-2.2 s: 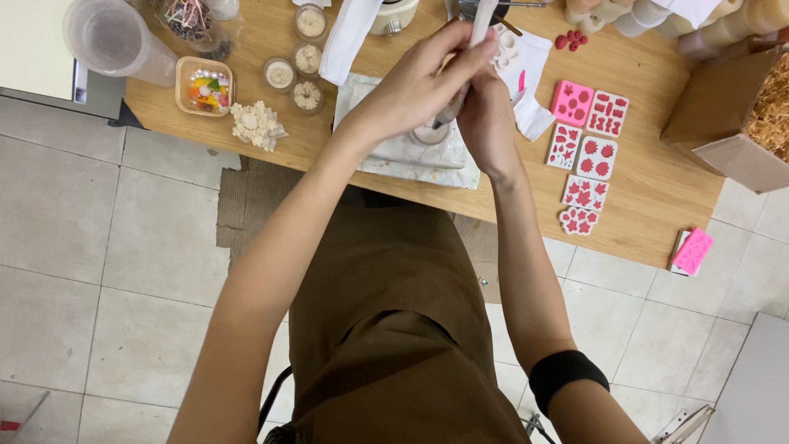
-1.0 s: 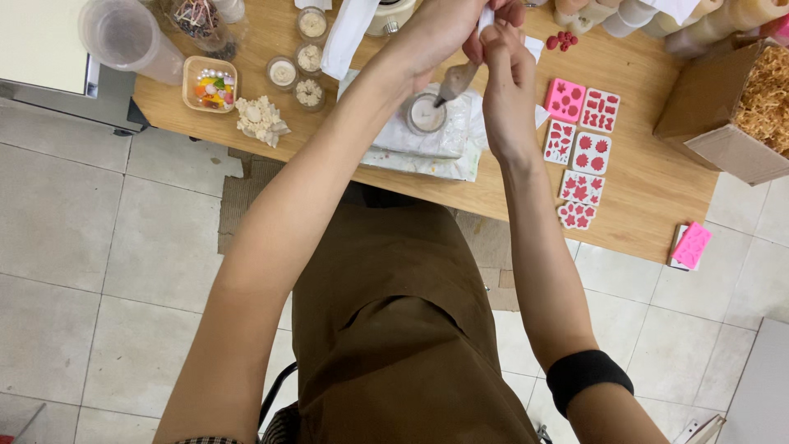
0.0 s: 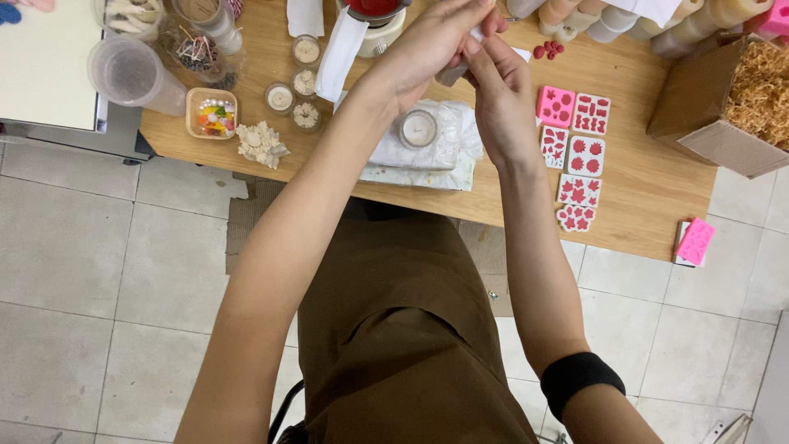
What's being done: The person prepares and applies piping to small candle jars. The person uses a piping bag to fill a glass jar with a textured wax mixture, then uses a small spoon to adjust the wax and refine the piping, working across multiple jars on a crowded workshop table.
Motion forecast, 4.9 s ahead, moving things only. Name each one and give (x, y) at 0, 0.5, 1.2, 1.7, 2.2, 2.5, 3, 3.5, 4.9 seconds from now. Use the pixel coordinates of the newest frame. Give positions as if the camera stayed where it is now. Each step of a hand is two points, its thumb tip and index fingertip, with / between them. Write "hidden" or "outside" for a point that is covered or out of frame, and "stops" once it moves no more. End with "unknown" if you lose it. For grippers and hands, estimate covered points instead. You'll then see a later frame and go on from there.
white piping bag with metal tip: (466, 54) (460, 64) (435, 99) (446, 50) (456, 89) (460, 89) (480, 88) (477, 86) (510, 100)
small glass candle jar: (418, 128) (418, 128) (418, 128) (418, 128) (418, 128) (418, 128) (418, 128) (415, 125) (438, 134)
left hand: outside/(484, 38) (469, 14)/(460, 27) (429, 29)/(429, 34) (449, 0)/(449, 29) outside/(471, 9) outside/(492, 12) (389, 102)/(392, 104) (432, 161)/(397, 96) (450, 159)/(426, 116)
right hand: (474, 42)/(455, 33) (464, 65)/(451, 86) (444, 111)/(437, 132) (455, 50)/(435, 74) (453, 86)/(443, 104) (465, 81)/(457, 95) (505, 58)/(487, 69) (511, 53)/(489, 77) (536, 79)/(503, 88)

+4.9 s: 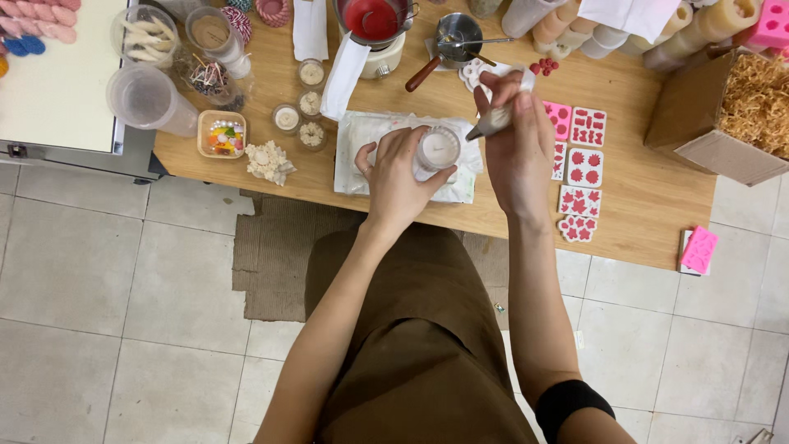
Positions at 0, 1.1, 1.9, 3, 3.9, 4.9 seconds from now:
white piping bag with metal tip: (502, 113) (428, 119) stops
small glass candle jar: (438, 148) (412, 148) stops
left hand: (451, 172)/(427, 132) (455, 59)/(462, 78) (440, 64)/(424, 83) (451, 41)/(452, 69) (444, 47)/(446, 73) (446, 50)/(449, 76)
right hand: (525, 93)/(494, 103) (431, 113)/(424, 125) (431, 103)/(428, 118) (427, 116)/(423, 118) stops

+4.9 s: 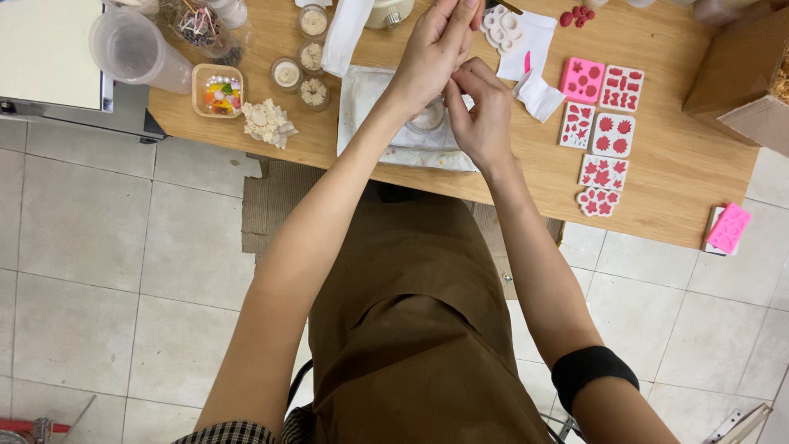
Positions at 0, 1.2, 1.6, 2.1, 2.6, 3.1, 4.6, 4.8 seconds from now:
white piping bag with metal tip: (449, 74) (467, 44) (443, 73) (450, 90) (439, 81) (452, 83) (451, 88) (452, 90)
left hand: outside/(474, 29) outside/(497, 8) outside/(439, 3) (444, 4)/(432, 13) outside (476, 16)/(488, 48) (460, 47)/(461, 80) (460, 50)/(460, 83)
right hand: (447, 79)/(447, 78) (474, 37)/(462, 42) (453, 63)/(448, 88) (458, 93)/(451, 114) (443, 85)/(424, 93) (450, 86)/(441, 92) (443, 103)/(449, 102) (444, 101)/(446, 102)

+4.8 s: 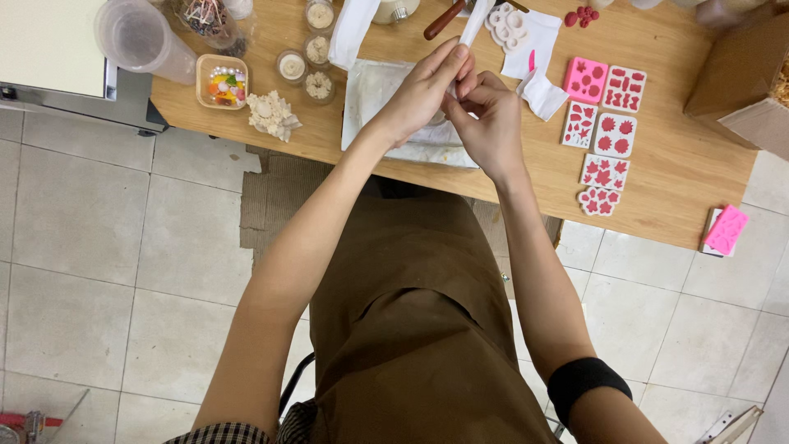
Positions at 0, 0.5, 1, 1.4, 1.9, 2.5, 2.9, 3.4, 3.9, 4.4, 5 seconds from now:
left hand: (463, 46)/(461, 79) (466, 47)/(464, 79) (452, 28)/(460, 58) (465, 13)/(471, 46) (467, 4)/(471, 39) outside/(456, 22) outside/(454, 24) outside/(457, 34) (456, 3)/(457, 39) stops
right hand: (445, 98)/(447, 98) (447, 97)/(446, 98) (444, 91)/(444, 81) (472, 64)/(454, 88) (467, 67)/(455, 82) (458, 67)/(449, 94) (444, 80)/(433, 97) (443, 85)/(434, 100) stops

